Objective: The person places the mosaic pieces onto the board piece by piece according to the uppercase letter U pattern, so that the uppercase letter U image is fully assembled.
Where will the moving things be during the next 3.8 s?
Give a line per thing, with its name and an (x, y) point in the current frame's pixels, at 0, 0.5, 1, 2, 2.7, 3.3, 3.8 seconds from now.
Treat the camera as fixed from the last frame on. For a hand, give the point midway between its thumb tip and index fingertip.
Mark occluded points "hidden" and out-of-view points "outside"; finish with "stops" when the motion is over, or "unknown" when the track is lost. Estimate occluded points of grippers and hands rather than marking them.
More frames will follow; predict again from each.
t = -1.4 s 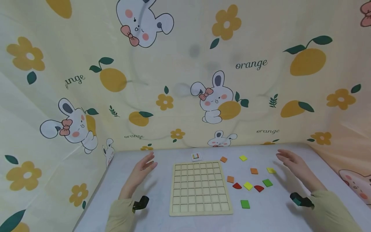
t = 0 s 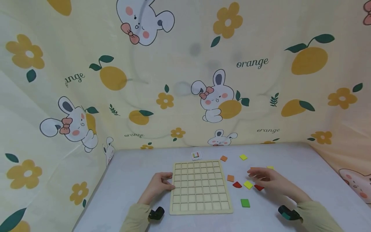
yellow square tile: (248, 184) (248, 184) (247, 184) (207, 166) (189, 171) stops
right hand: (253, 176) (250, 183) (249, 183) (211, 167) (192, 171) stops

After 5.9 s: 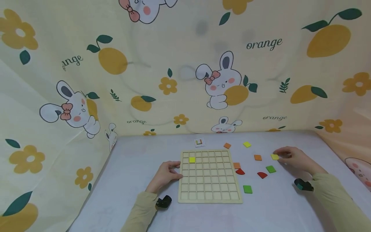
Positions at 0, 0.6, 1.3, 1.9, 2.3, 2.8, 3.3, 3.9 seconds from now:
yellow square tile: (275, 157) (269, 154) (231, 147) (201, 158) (193, 165) stops
right hand: (278, 157) (272, 155) (235, 148) (205, 157) (197, 165) (196, 165) (199, 162) (232, 143)

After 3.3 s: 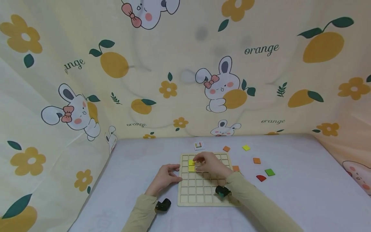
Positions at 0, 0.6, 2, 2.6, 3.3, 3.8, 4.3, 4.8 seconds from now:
yellow square tile: (246, 148) hidden (246, 150) (236, 151) (199, 170) (192, 175) stops
right hand: (198, 164) (231, 146) (249, 150) (240, 150) (204, 170) (197, 174) stops

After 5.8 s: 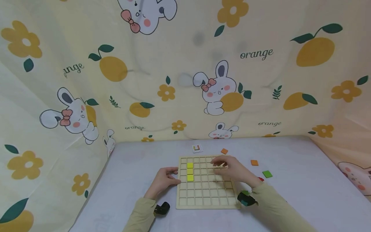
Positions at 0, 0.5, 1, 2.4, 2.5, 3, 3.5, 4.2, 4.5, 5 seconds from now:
red quarter-circle tile: (237, 177) (237, 177) (237, 177) (213, 170) (208, 172) (193, 185) stops
right hand: (216, 168) (240, 171) (241, 177) (218, 171) (213, 173) (197, 185) (195, 185) (194, 184) (195, 184) (220, 182)

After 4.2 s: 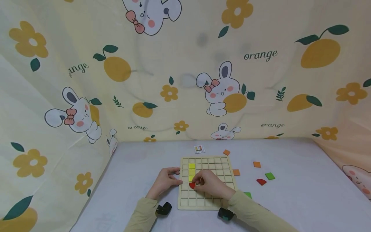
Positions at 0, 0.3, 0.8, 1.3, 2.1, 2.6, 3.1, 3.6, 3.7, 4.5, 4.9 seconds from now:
green square tile: (248, 195) (248, 195) (248, 195) (248, 195) (247, 195) (241, 188) (216, 182) (201, 186) stops
right hand: (197, 185) (197, 185) (223, 183) (253, 189) (251, 195) (246, 188) (221, 183) (206, 186) (205, 185) (206, 183) (226, 173)

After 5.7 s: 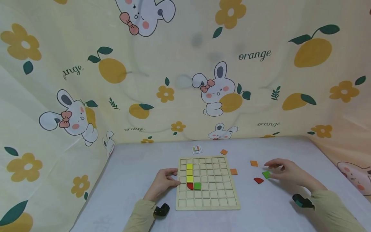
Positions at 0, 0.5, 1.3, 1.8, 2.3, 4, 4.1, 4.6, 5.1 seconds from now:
green square tile: (267, 175) (267, 174) (257, 167) (229, 172) (209, 183) (205, 186) stops
right hand: (270, 170) (270, 174) (260, 168) (233, 173) (212, 183) (234, 174) (239, 173) (256, 178) (258, 180)

